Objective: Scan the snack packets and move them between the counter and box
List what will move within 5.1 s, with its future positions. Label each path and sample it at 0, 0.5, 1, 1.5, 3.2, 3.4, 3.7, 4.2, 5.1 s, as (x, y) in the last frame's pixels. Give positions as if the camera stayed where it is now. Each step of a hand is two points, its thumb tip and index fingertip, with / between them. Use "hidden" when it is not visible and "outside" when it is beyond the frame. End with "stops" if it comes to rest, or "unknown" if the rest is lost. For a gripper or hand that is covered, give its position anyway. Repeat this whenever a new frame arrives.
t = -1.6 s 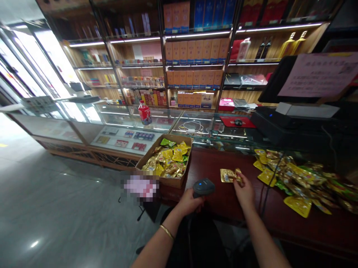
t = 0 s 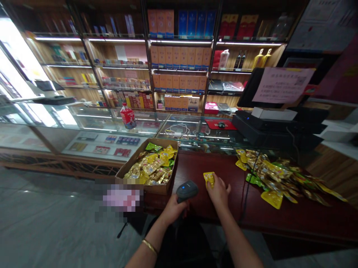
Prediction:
yellow snack packet: (209, 179) (211, 177) (210, 178) (209, 177) (168, 150) stops
yellow snack packet: hidden hidden hidden hidden (239, 151) (236, 154) (221, 166) (212, 180) (214, 180)
gold snack packet: hidden hidden hidden hidden hidden hidden (230, 160) (223, 170) (223, 170)
right hand: (210, 182)/(213, 173) (211, 180)/(216, 168) (210, 179)/(213, 172) (210, 180)/(212, 173) (236, 156)/(242, 151) (235, 157)/(238, 154) (222, 171)/(223, 164) (216, 184)/(219, 175) (215, 184)/(218, 179)

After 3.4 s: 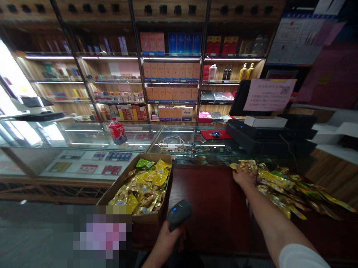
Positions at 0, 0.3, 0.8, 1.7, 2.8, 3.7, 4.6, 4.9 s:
yellow snack packet: (234, 166) (221, 181) (212, 200) (215, 200) (162, 168) stops
gold snack packet: hidden hidden (225, 199) hidden (224, 203) (211, 200) stops
gold snack packet: hidden (230, 176) (223, 192) stops
left hand: (184, 226)/(181, 232) (186, 225)/(183, 232) (190, 231)/(188, 231) (189, 231)/(185, 241) (188, 226)/(185, 234) (190, 233)/(188, 233) (188, 234)/(185, 240) (189, 233)/(186, 238)
right hand: (234, 170)/(237, 166) (222, 187)/(222, 179) (217, 204)/(220, 193) (216, 205)/(218, 198) (185, 172)/(185, 165) (209, 202)/(210, 192) stops

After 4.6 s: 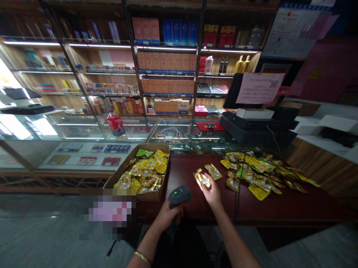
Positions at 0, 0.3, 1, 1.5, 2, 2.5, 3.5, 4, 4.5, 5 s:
dark gray barcode scanner: (180, 197) (180, 195) (178, 193) (180, 196) (181, 197) (182, 197) (184, 197) (183, 203) (181, 199) (180, 199)
gold snack packet: (213, 172) (213, 172) (213, 172) (204, 178) (207, 179) (207, 179) (206, 181) (206, 182) (198, 186) hidden
left hand: (184, 206)/(181, 211) (185, 205)/(183, 210) (184, 201)/(181, 210) (185, 205)/(183, 207) (187, 206)/(183, 212) (186, 205)/(183, 210) (188, 207)/(184, 214) (186, 214)/(184, 216) (186, 209)/(182, 216) (184, 209)/(182, 215)
right hand: (204, 184)/(205, 175) (204, 184)/(205, 175) (194, 158)/(196, 154) (206, 173)/(207, 173) (211, 176)/(211, 174) (211, 176)/(210, 174) (206, 177)/(206, 170) (207, 177)/(208, 172) (204, 181)/(206, 175) (200, 158)/(205, 152)

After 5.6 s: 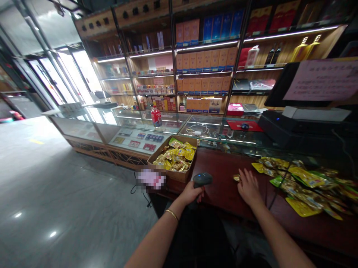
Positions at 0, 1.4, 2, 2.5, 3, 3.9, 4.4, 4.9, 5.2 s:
dark gray barcode scanner: (202, 180) (211, 191) (211, 195) (211, 198) (209, 196) (214, 194) (221, 193) (226, 190) (211, 179)
left hand: (206, 190)/(203, 195) (213, 202)/(209, 203) (214, 205)/(208, 207) (214, 210)/(207, 211) (213, 208)/(207, 211) (220, 205)/(212, 209) (226, 201)/(219, 205) (229, 200)/(224, 202) (217, 188)/(210, 192)
right hand: (239, 182)/(239, 170) (245, 179)/(239, 178) stops

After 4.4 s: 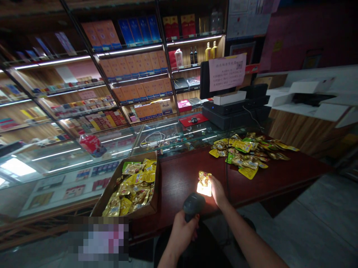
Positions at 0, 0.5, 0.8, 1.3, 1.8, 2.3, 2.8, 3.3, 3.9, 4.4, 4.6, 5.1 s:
dark gray barcode scanner: (194, 206) (198, 200) (181, 196) (175, 197) (176, 197) (177, 198) (178, 199) (176, 198) (175, 199) (176, 201) (176, 200) (175, 198)
gold snack packet: (205, 184) (205, 183) (205, 180) (150, 161) hidden hidden hidden hidden hidden hidden hidden hidden
gold snack packet: hidden hidden hidden hidden hidden (213, 164) (213, 165) (209, 165) (197, 175) (199, 174) (198, 174) (143, 169)
left hand: (200, 214)/(197, 222) (203, 209)/(200, 213) (188, 204)/(185, 211) (182, 203)/(181, 210) (181, 204)/(180, 211) (183, 205)/(182, 212) (182, 206)/(182, 212) (182, 206)/(181, 212) (181, 206)/(181, 209) (182, 209)/(181, 216) (183, 208)/(182, 214) (182, 205)/(181, 209)
right hand: (208, 176)/(203, 174) (208, 175)/(203, 173) (205, 177)/(206, 172) (159, 154)/(160, 149) (211, 152)/(212, 148) (211, 174)/(214, 163) (213, 172)/(214, 167) (210, 167)/(210, 162) (201, 181)/(201, 173) (204, 179)/(202, 173) (204, 179)/(202, 174) (163, 161)/(162, 157)

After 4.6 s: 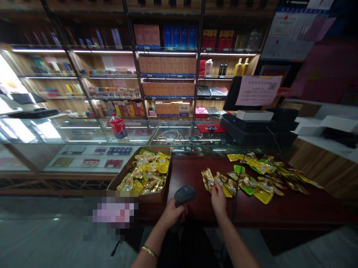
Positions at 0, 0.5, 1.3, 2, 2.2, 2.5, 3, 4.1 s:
gold snack packet: (208, 179) (161, 158) hidden hidden hidden hidden hidden hidden
gold snack packet: (220, 179) (220, 179) (206, 182) (207, 180) (207, 180) (203, 183) (159, 157) hidden
yellow snack packet: (227, 191) (227, 191) (227, 191) (227, 191) (227, 191) (227, 191) (227, 191) (209, 184)
left hand: (190, 205)/(187, 211) (190, 202)/(187, 206) (188, 200)/(187, 204) (191, 205)/(188, 213) (191, 206)/(188, 211) (191, 203)/(188, 210) stops
right hand: (214, 185)/(211, 181) (181, 157)/(179, 153) (211, 180)/(209, 172) (212, 184)/(211, 174) (211, 183)/(212, 174) (208, 181)/(207, 175) (174, 154)/(174, 146) (207, 187)/(211, 179)

